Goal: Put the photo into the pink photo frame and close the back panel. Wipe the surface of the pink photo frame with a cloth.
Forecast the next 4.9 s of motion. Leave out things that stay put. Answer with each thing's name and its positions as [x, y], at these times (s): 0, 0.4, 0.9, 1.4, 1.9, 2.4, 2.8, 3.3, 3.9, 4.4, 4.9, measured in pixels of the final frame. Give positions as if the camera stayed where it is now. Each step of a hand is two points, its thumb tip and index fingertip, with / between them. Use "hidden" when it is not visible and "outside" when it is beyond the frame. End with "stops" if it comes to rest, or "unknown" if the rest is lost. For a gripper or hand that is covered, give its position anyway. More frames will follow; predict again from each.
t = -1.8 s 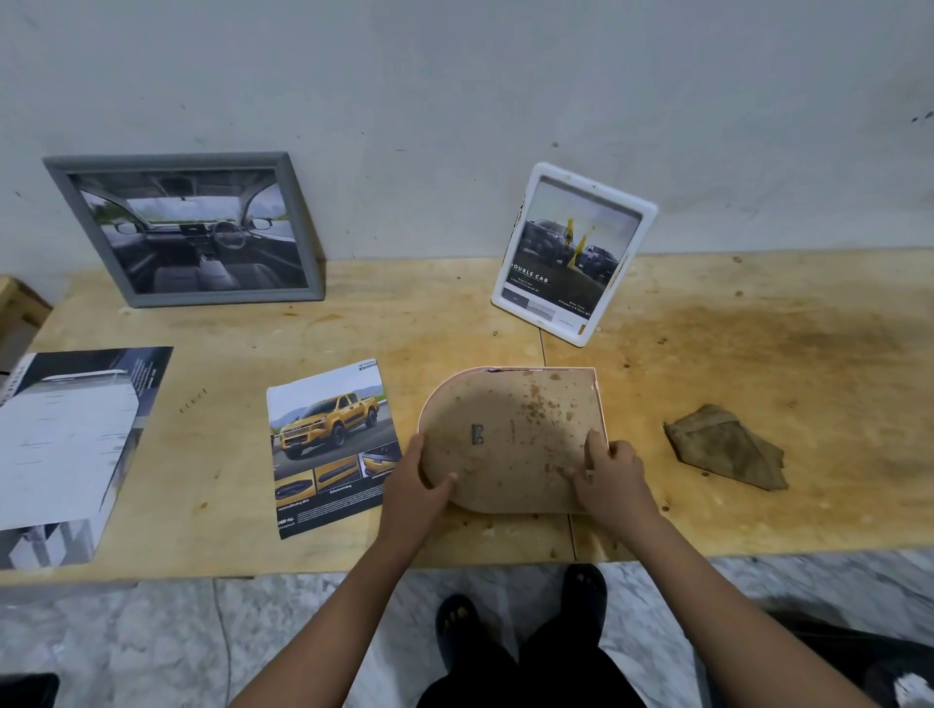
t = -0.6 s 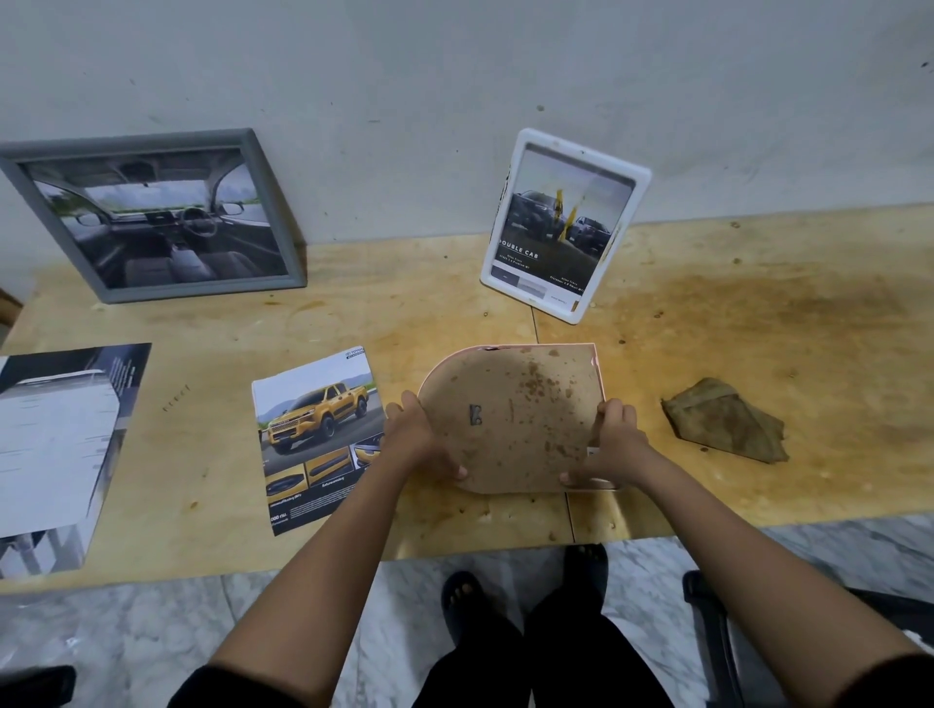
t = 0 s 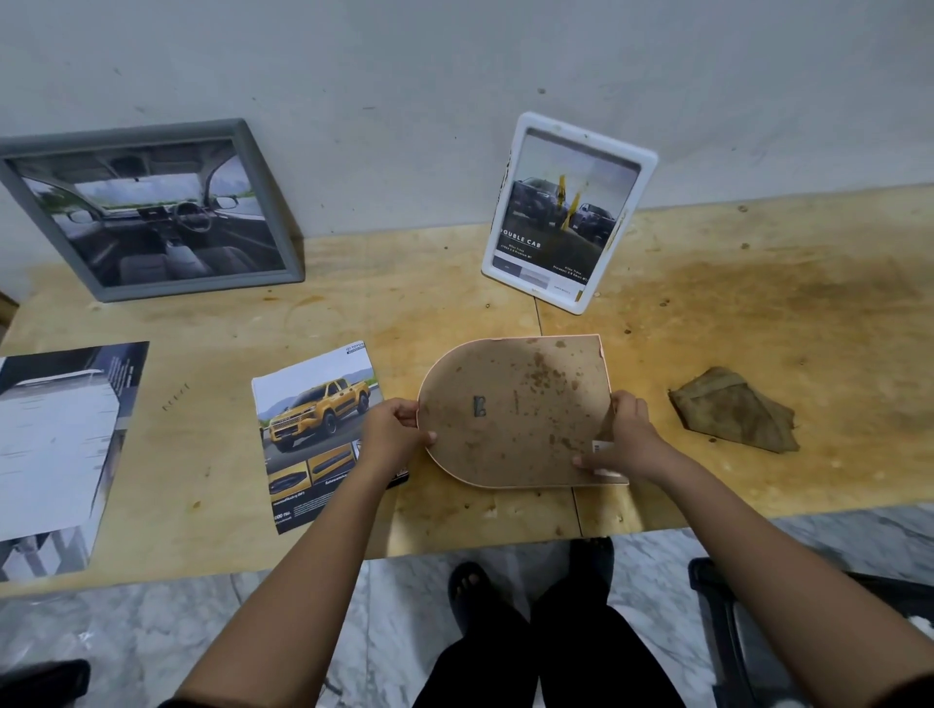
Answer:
pink arched photo frame: [520, 412] [527, 401] [524, 414] [523, 426] [526, 408] [532, 422] [532, 420] [536, 424] [542, 422] stops
brown cloth: [733, 410] [733, 410] [733, 410] [733, 410] [733, 410] [733, 410] [720, 403] [667, 332] [651, 375] [634, 383] [631, 324]
left hand: [435, 437]/[424, 415] [466, 388]/[467, 347] [457, 425]/[455, 371] [443, 415]/[425, 401] [433, 453]/[427, 408] [458, 485]/[451, 443] [436, 461]/[411, 427] [450, 458]/[432, 437] [481, 480]/[465, 485] [477, 475]/[455, 467] [482, 470]/[453, 433]
right hand: [570, 459]/[605, 396] [570, 436]/[562, 341] [566, 427]/[547, 360] [574, 421]/[610, 400] [599, 452]/[621, 420] [649, 473]/[628, 441] [683, 425]/[700, 385] [658, 333]/[664, 350] [676, 320]/[629, 345] [628, 354]/[626, 357] [625, 331]/[627, 317]

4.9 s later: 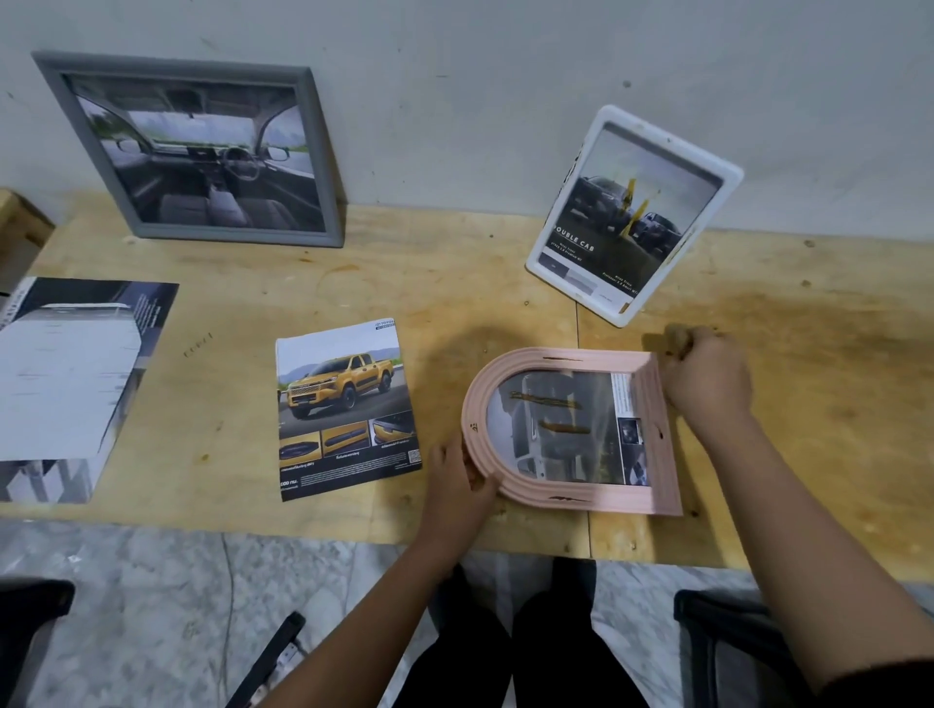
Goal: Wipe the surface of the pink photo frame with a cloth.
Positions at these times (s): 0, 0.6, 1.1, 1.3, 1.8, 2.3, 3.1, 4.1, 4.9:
brown cloth: [680, 345] [621, 354] [603, 352] [579, 349] [500, 360] [474, 414] [480, 447] [653, 493] [661, 450]
left hand: [501, 469]/[477, 427] [503, 474]/[466, 419] [502, 473]/[465, 418] [502, 474]/[465, 419] [498, 472]/[469, 418] [491, 467]/[479, 433] [465, 400]/[467, 384] [467, 401]/[468, 384] [475, 420]/[461, 389]
right hand: [675, 351]/[678, 336] [596, 380]/[623, 348] [578, 378]/[603, 349] [558, 378]/[579, 344] [494, 386]/[494, 359] [482, 429]/[469, 416] [487, 473]/[478, 457] [656, 511]/[646, 486] [678, 473]/[670, 454]

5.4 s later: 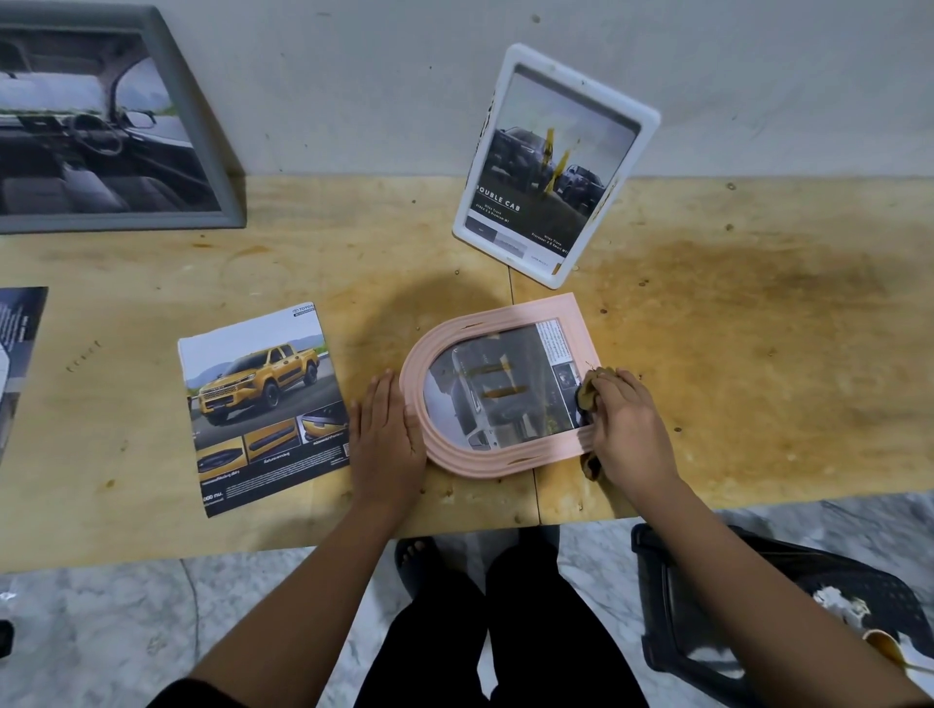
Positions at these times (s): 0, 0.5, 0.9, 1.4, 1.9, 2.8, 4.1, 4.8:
brown cloth: [590, 401] [581, 376] [564, 338] [541, 317] [501, 343] [421, 397] [388, 372] [390, 419]
left hand: [406, 406]/[391, 374] [406, 406]/[391, 376] [408, 408]/[392, 376] [406, 406]/[392, 377] [404, 407]/[389, 377] [405, 408]/[394, 378] [414, 434]/[385, 394] [351, 360]/[357, 354]
right hand: [611, 423]/[595, 395] [602, 393]/[587, 366] [581, 351]/[567, 337] [554, 321]/[545, 316] [453, 347]/[443, 339] [423, 384]/[424, 395] [398, 366]/[388, 367] [405, 415]/[397, 409]

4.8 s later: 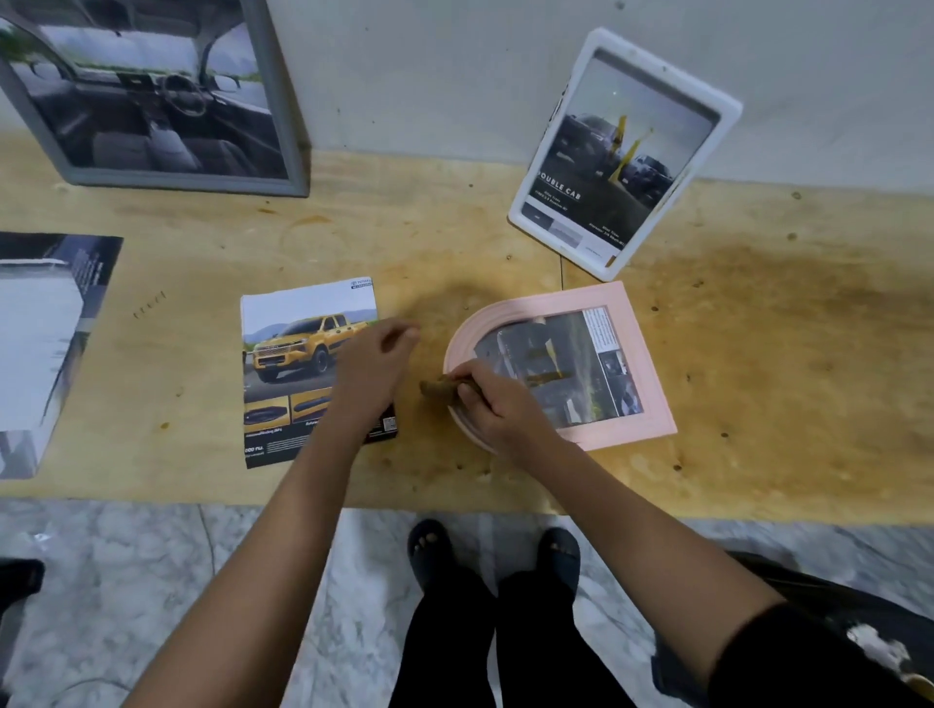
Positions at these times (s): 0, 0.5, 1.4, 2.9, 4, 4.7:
pink arched photo frame: [559, 369] [566, 371] [582, 381] [585, 386] [576, 382] [571, 378]
brown cloth: [442, 390] [512, 440] [662, 442] [705, 419] [628, 300] [515, 368]
left hand: [410, 327]/[415, 324] [465, 342]/[461, 329] [468, 388]/[445, 357] [467, 387]/[448, 360] [466, 389]/[448, 364] [477, 393]/[448, 366]
right hand: [460, 387]/[449, 381] [510, 446]/[491, 446] [656, 418]/[643, 429] [719, 426]/[691, 400] [629, 317]/[617, 294] [499, 383]/[485, 352]

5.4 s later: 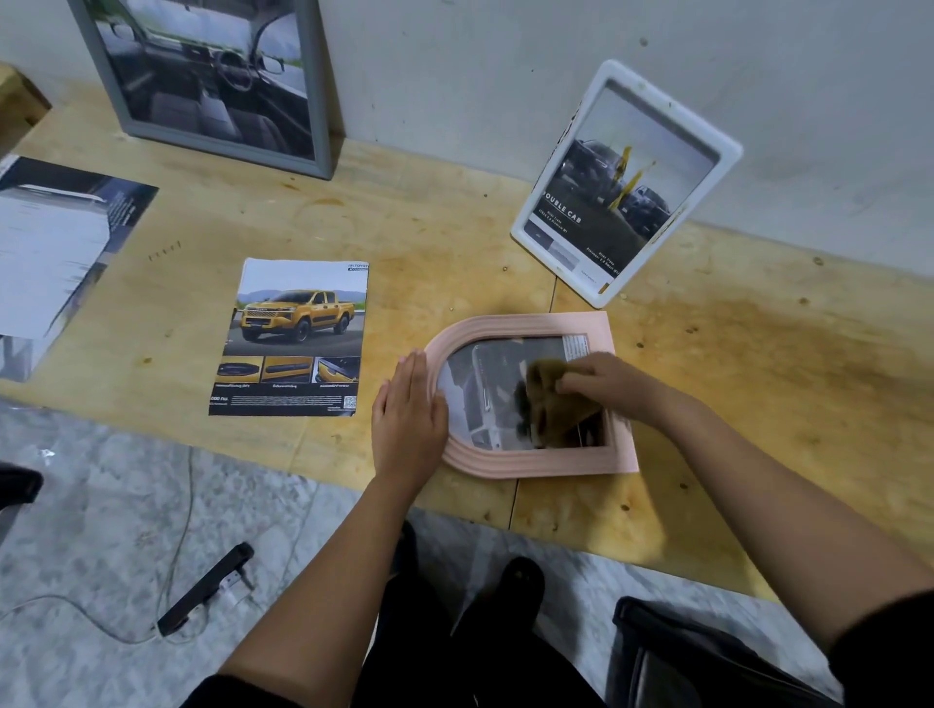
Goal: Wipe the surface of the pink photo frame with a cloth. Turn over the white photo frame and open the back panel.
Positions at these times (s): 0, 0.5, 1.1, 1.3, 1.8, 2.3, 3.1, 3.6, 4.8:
pink arched photo frame: [528, 394] [526, 394] [530, 394] [529, 393] [528, 394] [517, 378] [436, 125] [438, 109] [434, 103]
brown cloth: [553, 399] [509, 404] [683, 367] [713, 410] stops
white photo frame: [626, 184] [626, 184] [626, 184] [626, 184] [626, 184] [626, 184] [626, 184] [626, 184] [617, 258]
left hand: [437, 392]/[421, 356] [437, 393]/[420, 356] [440, 389]/[420, 349] [437, 386]/[421, 351] [440, 436]/[414, 410] [401, 350]/[402, 320] [409, 5]/outside [404, 24]/outside [596, 95]/[598, 133]
right hand: [549, 382]/[566, 401] [513, 415]/[503, 395] [701, 332]/[707, 334] [699, 434]/[714, 385] [611, 445]/[610, 409] [573, 454]/[591, 418] [410, 203]/[429, 213] [417, 191]/[429, 212] [621, 360]/[627, 350]

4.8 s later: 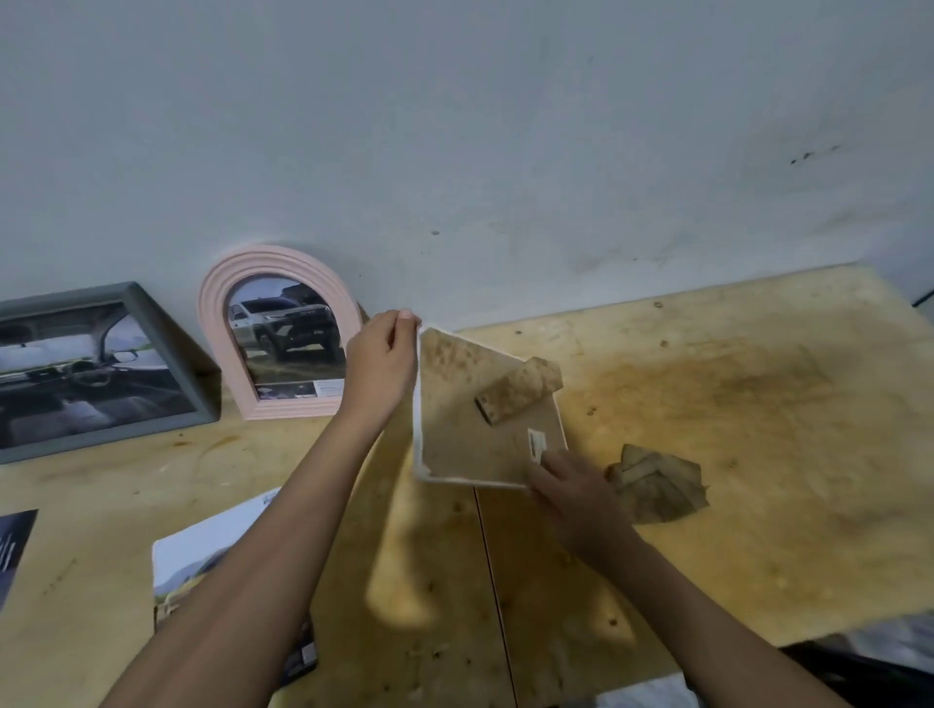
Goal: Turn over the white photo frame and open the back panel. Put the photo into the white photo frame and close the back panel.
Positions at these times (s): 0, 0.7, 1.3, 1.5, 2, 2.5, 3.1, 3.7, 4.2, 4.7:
white photo frame: [486, 412] [445, 552] [439, 545] [436, 545] [438, 555] [442, 558] [446, 551] [450, 541] stops
brown back panel with stand: [486, 412] [440, 558] [433, 551] [430, 552] [434, 556] [430, 556] [359, 507] [609, 399] [600, 413] [600, 413]
double-sided car photo: [469, 341] [469, 341] [469, 341] [469, 341] [469, 341] [469, 341] [469, 341] [469, 341] [435, 507] [444, 505]
left hand: [403, 309]/[421, 326] [368, 561]/[349, 527] [418, 633]/[340, 588] [411, 629]/[340, 587] [407, 637]/[342, 592] [411, 633]/[345, 586] [407, 640]/[356, 594] [417, 629]/[351, 580] [417, 627]/[352, 580] [415, 621]/[348, 579]
right hand: [533, 494]/[531, 487] [480, 595]/[487, 588] [378, 562]/[337, 508] [354, 527]/[329, 504] [363, 541]/[329, 519] [338, 507]/[331, 500] [354, 414]/[369, 419] [628, 447]/[645, 436] [475, 454]/[497, 431] [494, 445]/[500, 439]

